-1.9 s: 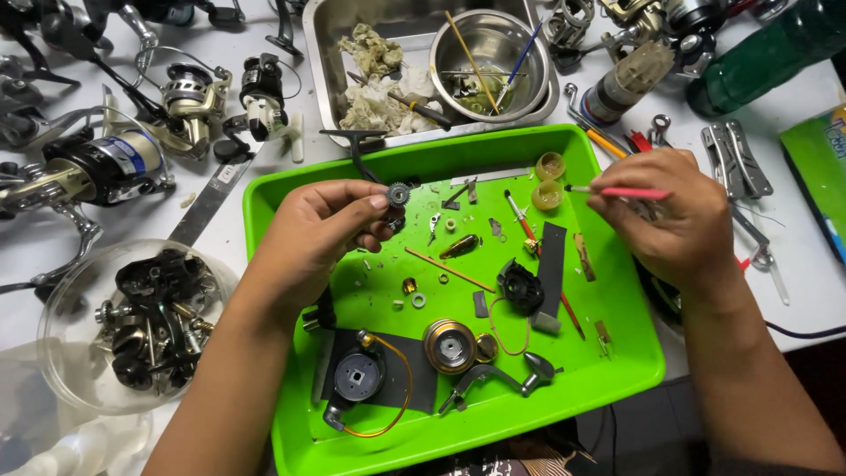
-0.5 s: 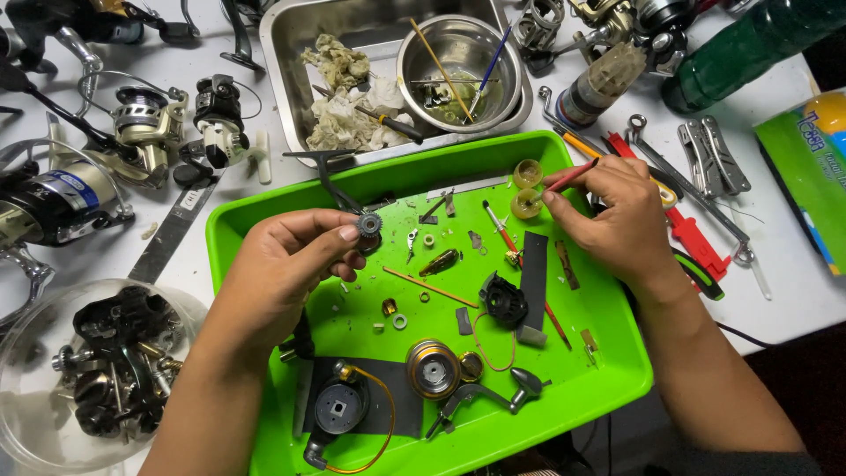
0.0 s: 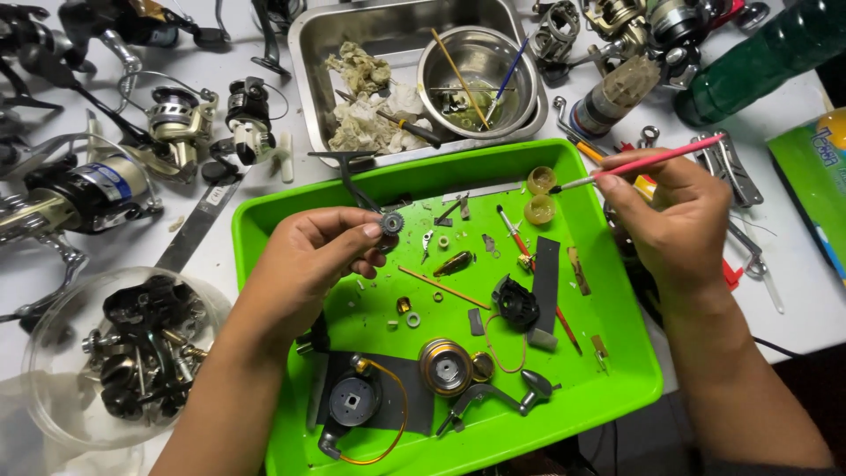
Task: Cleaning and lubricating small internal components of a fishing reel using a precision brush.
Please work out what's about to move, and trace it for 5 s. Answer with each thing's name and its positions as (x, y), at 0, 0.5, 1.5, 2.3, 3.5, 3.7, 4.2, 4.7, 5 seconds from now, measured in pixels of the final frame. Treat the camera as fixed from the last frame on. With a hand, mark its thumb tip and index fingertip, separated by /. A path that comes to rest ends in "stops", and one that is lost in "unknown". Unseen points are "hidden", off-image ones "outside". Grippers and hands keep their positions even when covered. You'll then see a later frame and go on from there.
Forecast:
pink-handled precision brush: (637, 161) (526, 176) (493, 190) (498, 193) (504, 204) (499, 207) (508, 202) (502, 227) (498, 230)
right hand: (599, 179)/(607, 164) (481, 201)/(479, 182) (453, 209)/(454, 194) (454, 209)/(453, 200) (462, 218)/(463, 203) (457, 221)/(457, 206) (468, 214)/(468, 201) (457, 234)/(461, 224) (452, 241)/(456, 228)

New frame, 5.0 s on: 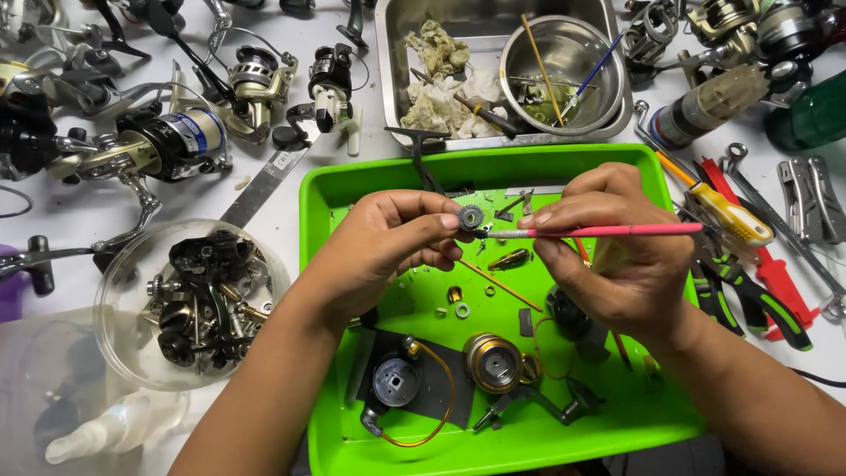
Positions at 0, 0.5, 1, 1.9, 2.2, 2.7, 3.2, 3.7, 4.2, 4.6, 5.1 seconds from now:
small gray metal gear: (469, 217) (476, 231) (476, 235) (471, 221) (477, 229) (475, 235) (467, 219) (456, 210) stops
pink-handled precision brush: (590, 231) (593, 217) (591, 220) (535, 215) (522, 226) (517, 231) (736, 162) (686, 191) (658, 195) (691, 186) (637, 184)
left hand: (456, 225)/(462, 220) (465, 234)/(470, 237) (467, 233)/(472, 239) (457, 226)/(463, 227) (464, 235)/(469, 234) (466, 234)/(473, 240) (454, 226)/(460, 225) (440, 217)/(449, 218) (440, 219)/(445, 215) (441, 217)/(446, 213) (447, 219)/(454, 215)
right hand: (535, 236)/(543, 224) (542, 219)/(545, 207) (539, 224)/(544, 212) (483, 237)/(507, 210) (466, 243)/(496, 220) (485, 239)/(490, 223) (684, 159)/(691, 135) (657, 196)/(665, 181) (630, 201)/(639, 183) (658, 192)/(671, 172) (582, 196)/(595, 167)

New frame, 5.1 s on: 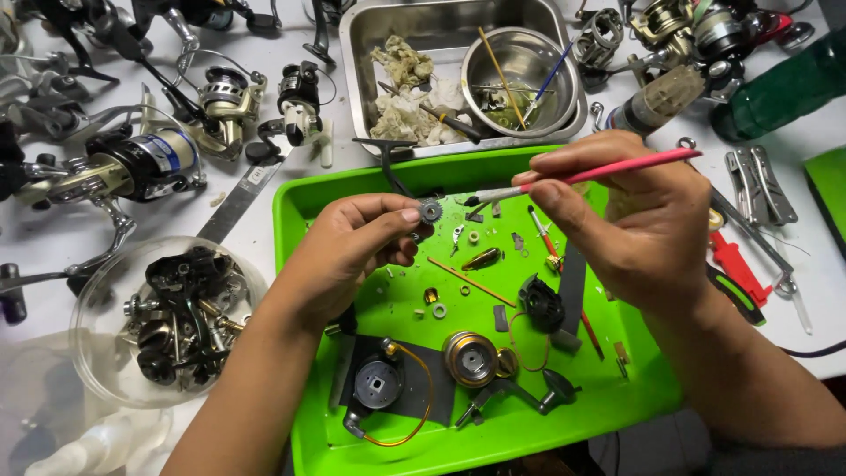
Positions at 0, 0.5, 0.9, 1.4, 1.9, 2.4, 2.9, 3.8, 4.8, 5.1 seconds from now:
pink-handled precision brush: (583, 176) (548, 190) (540, 201) (538, 195) (535, 198) (530, 211) (523, 196) (539, 203) (524, 224) (521, 227)
right hand: (535, 190)/(545, 163) (505, 199)/(514, 179) (498, 206)/(502, 191) (499, 199)/(504, 182) (497, 204)/(503, 186) (485, 217)/(492, 201) (489, 203)/(495, 196) (499, 202)/(510, 198) (479, 223)/(489, 217) (477, 229)/(481, 216)

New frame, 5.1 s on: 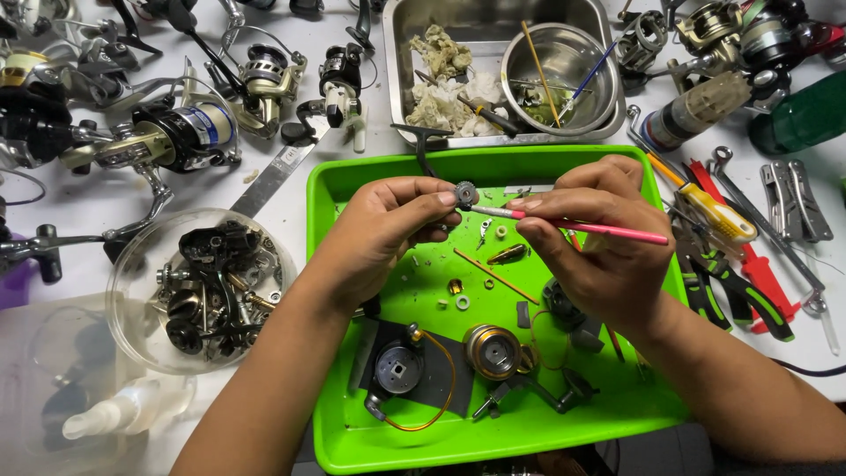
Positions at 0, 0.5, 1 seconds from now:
pink-handled precision brush: (566, 222) (570, 216) (703, 210)
right hand: (520, 221)/(525, 208) (525, 209)/(539, 206) (667, 209)/(678, 194)

